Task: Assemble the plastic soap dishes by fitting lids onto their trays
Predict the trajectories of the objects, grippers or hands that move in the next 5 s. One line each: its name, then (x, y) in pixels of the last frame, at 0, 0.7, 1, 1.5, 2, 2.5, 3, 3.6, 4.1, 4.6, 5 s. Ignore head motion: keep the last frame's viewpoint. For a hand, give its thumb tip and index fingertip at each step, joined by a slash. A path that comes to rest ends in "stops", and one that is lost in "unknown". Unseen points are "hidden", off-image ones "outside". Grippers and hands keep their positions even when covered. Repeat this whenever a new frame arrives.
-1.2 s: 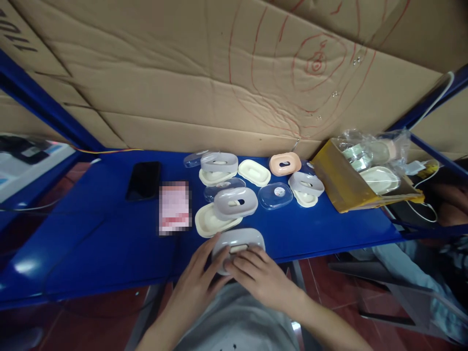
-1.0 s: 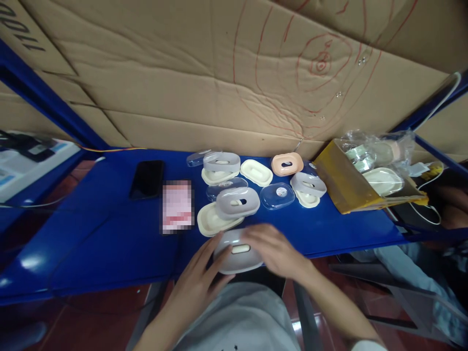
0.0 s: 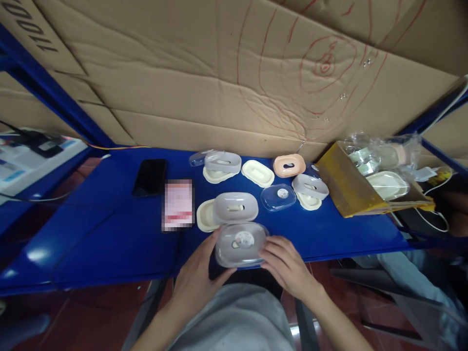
grey slotted soap tray: (241, 248) (256, 244) (260, 245) (257, 247) (256, 247) (265, 254) (266, 178) (257, 166) stops
clear plastic lid: (243, 243) (255, 240) (260, 241) (258, 243) (257, 243) (266, 251) (266, 174) (258, 163) stops
cream soap dish base: (210, 215) (210, 215) (210, 215) (210, 215) (210, 215) (210, 215) (217, 229) (228, 244) (236, 239) (242, 240) hidden
grey slotted soap tray: (236, 208) (236, 208) (236, 208) (236, 208) (236, 208) (236, 208) (247, 216) (249, 232) (236, 238) (243, 240) (243, 243)
clear plastic lid: (279, 197) (279, 197) (279, 197) (279, 197) (279, 197) (279, 197) (279, 197) (279, 197) (277, 199) (276, 241) (243, 240)
left hand: (230, 262)/(217, 231) (234, 268)/(234, 239) (247, 259)/(248, 230) (244, 257)/(246, 227) (247, 259)/(247, 228) (236, 252)/(238, 229) (225, 251)/(232, 233) (229, 259)/(231, 235) (226, 259)/(232, 240) (226, 257)/(228, 229) (227, 257)/(229, 229)
right hand: (265, 264)/(256, 253) (264, 262)/(263, 241) (265, 264)/(266, 244) (268, 265)/(261, 247) (270, 265)/(266, 247) (278, 271)/(275, 253) (274, 190)/(273, 170) (248, 253)/(241, 242) (281, 218)/(279, 199) (279, 259)/(275, 235) (256, 262)/(242, 246)

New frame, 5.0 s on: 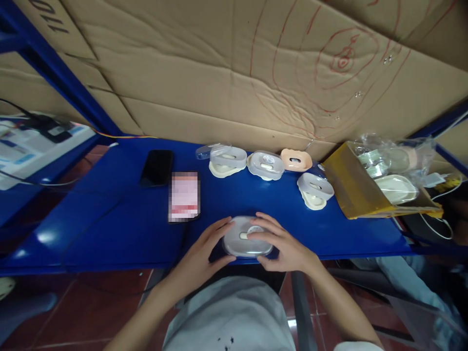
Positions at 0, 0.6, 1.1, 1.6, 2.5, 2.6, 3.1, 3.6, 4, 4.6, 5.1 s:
grey slotted soap tray: (247, 238) (272, 186) stops
clear plastic lid: (248, 235) (273, 183) stops
cream soap dish base: (314, 201) (311, 199) (245, 236) (246, 230) (249, 230) (250, 229) (250, 231) hidden hidden hidden hidden
grey slotted soap tray: (315, 185) (315, 185) (315, 185) (286, 220) (250, 229) (251, 229) (250, 230) (246, 235) (276, 231) (314, 190) (319, 189)
clear plastic lid: (318, 171) (318, 171) (318, 171) (318, 171) (318, 171) (324, 175) (318, 210) (245, 232) (275, 229) (315, 187) (320, 186)
left hand: (231, 251)/(234, 223) (229, 246)/(235, 226) (234, 255)/(247, 240) (234, 248)/(236, 226) (234, 249)/(237, 230) (234, 248)/(237, 229) (235, 249)/(237, 227) (231, 249)/(230, 220) (230, 249)/(234, 222) (230, 219)/(239, 200) (230, 174)/(233, 169)
right hand: (260, 257)/(246, 241) (304, 208)/(307, 196) (277, 259)/(261, 255) (292, 240)/(286, 229) (310, 201)/(313, 187) (309, 194)/(315, 180) (311, 221)/(317, 207) (251, 254)/(241, 232) (280, 247)/(276, 225) (310, 198)/(323, 176) (264, 244)/(258, 225)

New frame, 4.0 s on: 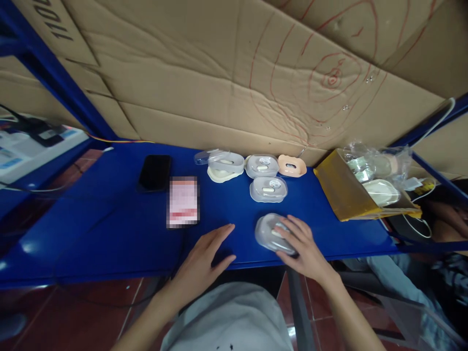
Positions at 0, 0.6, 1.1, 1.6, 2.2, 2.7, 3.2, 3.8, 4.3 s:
grey slotted soap tray: (275, 234) (310, 194) (320, 191) stops
clear plastic lid: (275, 231) (311, 191) (320, 188) stops
cream soap dish base: (222, 175) (222, 175) (222, 175) (235, 199) (247, 227) (246, 225) (245, 224) (245, 224) hidden
grey slotted soap tray: (226, 162) (226, 162) (231, 168) (227, 169) (246, 220) (245, 224) (246, 224) (246, 224) (251, 225)
clear plastic lid: (208, 157) (208, 157) (208, 157) (208, 157) (208, 157) (208, 157) (219, 168) (252, 216) (258, 223)
left hand: (230, 253)/(234, 227) (230, 223)/(238, 204) (228, 179)/(231, 174) (227, 178)/(226, 173) (247, 236)/(249, 229) (235, 247)/(239, 233) (222, 177)/(214, 154) (236, 232)/(243, 214) (241, 244)/(251, 220)
right hand: (279, 250)/(274, 228) (305, 201)/(316, 181) (263, 248)/(257, 229) (225, 228)/(224, 208) (260, 244)/(256, 225) (263, 239)/(254, 229) (261, 241)/(259, 220) (262, 238)/(266, 214) (266, 236)/(263, 220)

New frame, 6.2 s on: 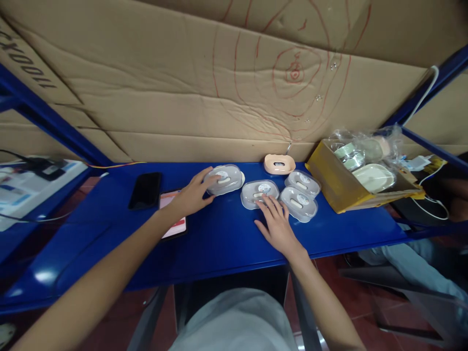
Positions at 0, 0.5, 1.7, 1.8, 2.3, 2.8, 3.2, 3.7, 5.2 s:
grey slotted soap tray: (224, 180) (207, 172) (197, 173) stops
clear plastic lid: (224, 177) (207, 169) (197, 170) stops
cream soap dish base: (241, 178) (241, 178) (225, 191) (222, 207) (211, 249) (203, 240) (212, 244) (212, 248) (210, 248)
peach slotted soap tray: (279, 164) (279, 164) (269, 173) (265, 201) (269, 229) (271, 232) (281, 224) (268, 229) (234, 249)
clear plastic lid: hidden hidden hidden (274, 168) (274, 168) (274, 168) (274, 168) (274, 168) (254, 179)
left hand: (213, 194)/(219, 177) (207, 184)/(201, 168) (229, 205)/(231, 203) (230, 225)/(233, 224) (217, 269)/(227, 264) (216, 261)/(223, 257) (220, 261)/(227, 246) (219, 263)/(219, 240) (224, 269)/(215, 228)
right hand: (258, 219)/(255, 202) (257, 219)/(254, 201) (276, 186)/(271, 186) (279, 215)/(269, 212) (272, 248)/(262, 244) (280, 250)/(275, 246) (301, 210)/(291, 210) (268, 249)/(266, 229) (254, 195)/(253, 168)

